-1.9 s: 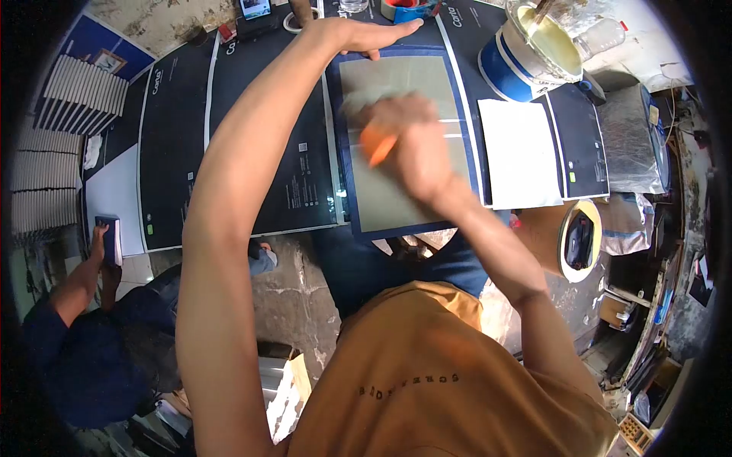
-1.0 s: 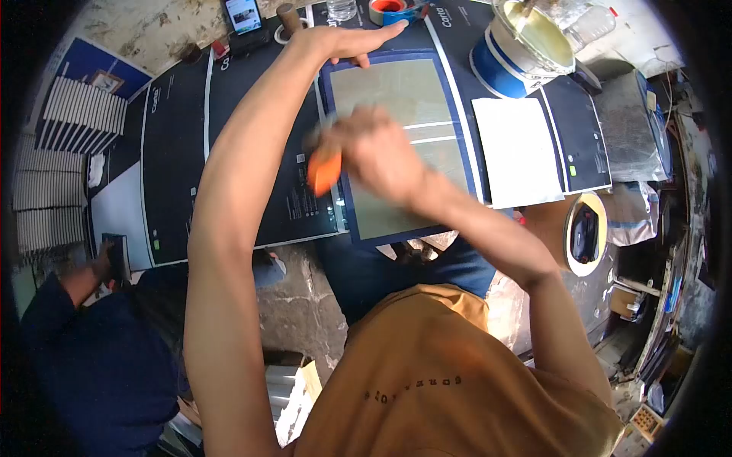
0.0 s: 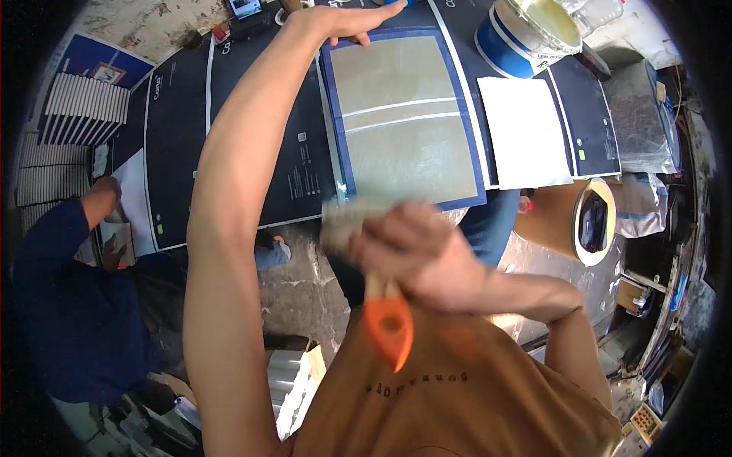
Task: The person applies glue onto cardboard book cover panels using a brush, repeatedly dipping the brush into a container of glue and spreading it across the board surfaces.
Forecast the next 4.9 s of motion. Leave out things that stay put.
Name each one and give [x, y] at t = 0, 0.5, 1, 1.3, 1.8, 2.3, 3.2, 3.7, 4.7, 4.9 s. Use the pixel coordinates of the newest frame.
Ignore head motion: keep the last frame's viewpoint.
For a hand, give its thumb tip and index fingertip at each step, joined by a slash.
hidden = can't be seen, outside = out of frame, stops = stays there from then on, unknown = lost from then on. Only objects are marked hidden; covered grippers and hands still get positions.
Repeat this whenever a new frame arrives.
wide glue brush with orange handle: [377, 280] [386, 256] [381, 291] [370, 301] [422, 264] [474, 220] [533, 193] [529, 221] [493, 84] [518, 48]
left hand: [405, 10]/[379, 14] [412, 5]/[380, 18] [409, 6]/[386, 16] [404, 8]/[380, 17] [406, 10]/[377, 19] [411, 9]/[372, 22] [413, 12]/[362, 27] [415, 13]/[365, 26] [379, 206]/[362, 168] [380, 208]/[363, 167]
right hand: [385, 256]/[354, 238] [398, 256]/[383, 238] [392, 282]/[371, 259] [381, 291]/[361, 275] [416, 246]/[396, 230] [467, 205]/[450, 190] [527, 195]/[509, 175] [531, 223]/[522, 209] [484, 72]/[496, 81] [495, 42]/[502, 39]

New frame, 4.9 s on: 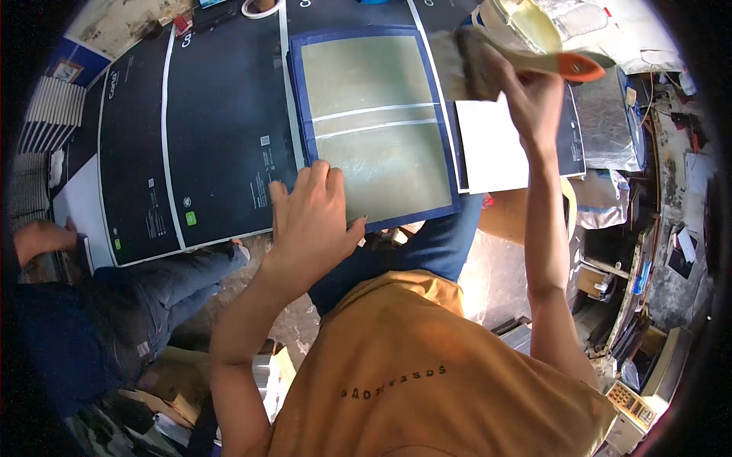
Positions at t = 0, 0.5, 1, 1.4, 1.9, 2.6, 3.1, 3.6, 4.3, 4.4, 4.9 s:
wide glue brush with orange handle: [512, 63] [376, 24] outside [320, 4] [366, 21] [406, 71] [359, 74] [450, 48] [499, 128] [513, 153] [557, 211]
right hand: [490, 54]/[495, 50] [373, 33]/[366, 19] outside [326, 20]/[325, 2] [341, 25]/[367, 34] [399, 89]/[404, 64] [355, 101]/[365, 79] [441, 57]/[446, 39] [489, 121]/[515, 96] [506, 145]/[529, 123] [545, 201]/[573, 181]

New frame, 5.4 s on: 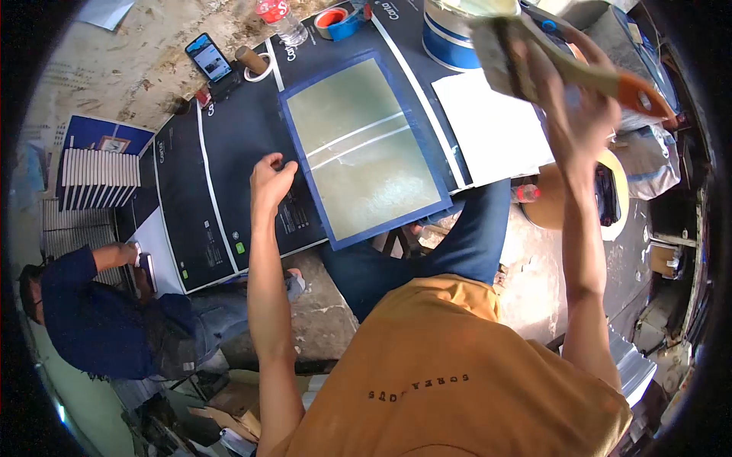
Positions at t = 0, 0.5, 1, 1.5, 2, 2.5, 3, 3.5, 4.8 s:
wide glue brush with orange handle: [560, 69] [461, 10] [418, 26] [438, 27] [338, 97] [347, 107] [358, 103] [289, 126] [346, 109]
blue-edged cardboard book cover: [359, 139] [359, 139] [360, 139] [337, 151] [346, 151] stops
left hand: [293, 161]/[275, 155] [303, 151]/[280, 143] [298, 155]/[279, 147] [296, 197]/[281, 174] [348, 246]/[329, 226] [348, 245]/[329, 227] [349, 248]/[330, 228] [350, 245]/[331, 226] [350, 241]/[332, 225]
right hand: [537, 57]/[560, 36] [420, 9]/outside [389, 22]/[405, 7] [412, 20]/[428, 12] [318, 102]/[342, 99] [327, 116]/[340, 111] [360, 117]/[355, 96] [292, 143]/[299, 124] [332, 121]/[353, 115]

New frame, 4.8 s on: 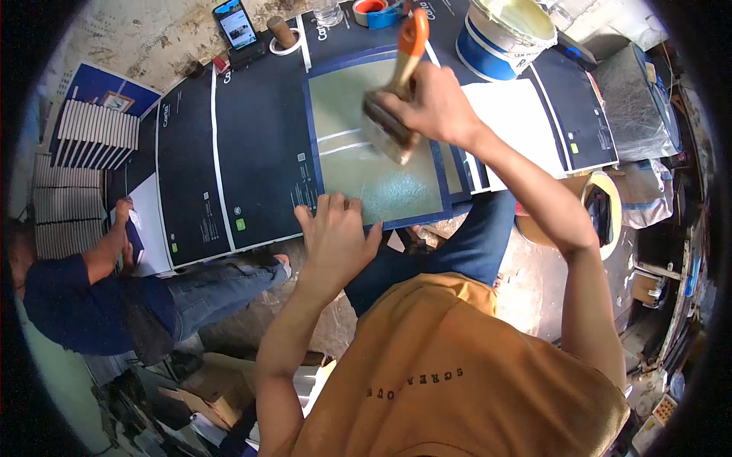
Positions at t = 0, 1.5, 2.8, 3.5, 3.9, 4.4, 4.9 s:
wide glue brush with orange handle: [399, 91] [429, 12] [635, 196] [640, 194] [643, 189] [604, 14] outside
blue-edged cardboard book cover: [373, 136] [375, 136] [324, 149] [209, 200] stops
left hand: [375, 226]/[358, 208] [314, 144]/[317, 149] [261, 159]/[268, 160] [187, 149]/[178, 140] [349, 85]/[354, 90] [409, 167]/[393, 160] [408, 168]/[395, 155]
right hand: [385, 99]/[403, 98] [410, 8]/[430, 12] [625, 181]/[630, 177] [648, 188]/[647, 189] [651, 189]/[644, 181] [621, 7]/[611, 2] outside

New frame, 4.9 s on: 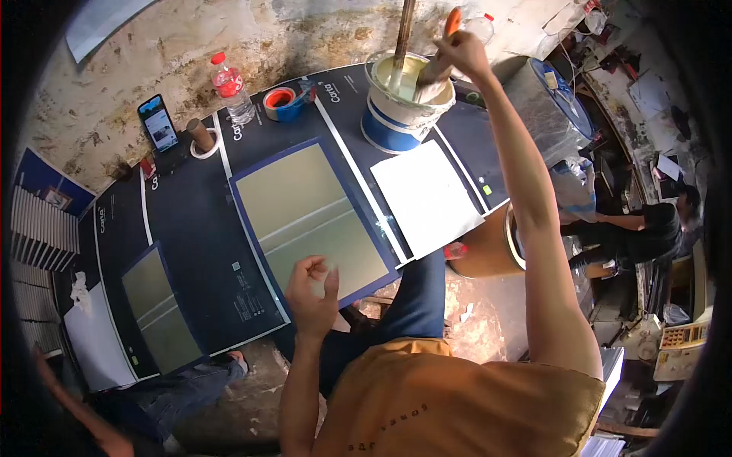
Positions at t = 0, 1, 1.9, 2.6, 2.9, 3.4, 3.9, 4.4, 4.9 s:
wide glue brush with orange handle: [439, 59] [302, 99] [417, 204] [413, 171] [406, 221] [410, 243] [415, 256] [381, 238] [328, 177]
left hand: [334, 270]/[321, 260] [277, 276]/[289, 268] [273, 293]/[286, 276] [268, 297]/[285, 277] [240, 312]/[275, 280] [250, 306]/[283, 275] [250, 305]/[284, 274] [250, 305]/[284, 275] [268, 288]/[293, 273]
right hand: [433, 42]/[445, 46] [286, 113]/[295, 85] [396, 200]/[398, 187] [417, 179]/[426, 150] [399, 204]/[407, 206] [389, 236]/[403, 237] [389, 252]/[404, 252] [353, 236]/[368, 236] [303, 173]/[318, 171]

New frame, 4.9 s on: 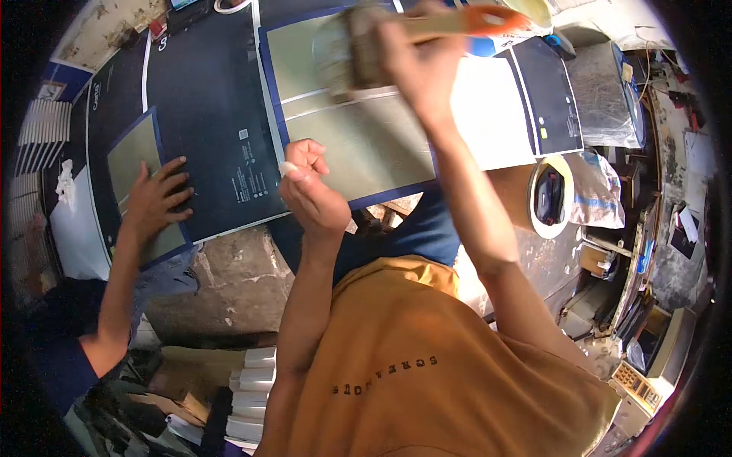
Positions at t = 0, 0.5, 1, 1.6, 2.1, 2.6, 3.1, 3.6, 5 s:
wide glue brush with orange handle: [412, 34] [480, 87] [494, 153] [465, 155] [411, 10] outside outside [482, 13] [410, 16]
left hand: [287, 162]/[323, 148] [273, 176]/[319, 161] [248, 195]/[308, 167] [264, 178]/[317, 165] [276, 170]/[321, 169] [284, 171]/[322, 171] [284, 169]/[329, 168] [287, 166]/[327, 174] [289, 167]/[329, 167]
right hand: [379, 18]/[398, 25] [453, 62]/[464, 74] [486, 128]/[492, 142] [440, 146]/[454, 142] [395, 4]/[409, 5] outside outside [460, 19]/[475, 23] [399, 31]/[398, 16]

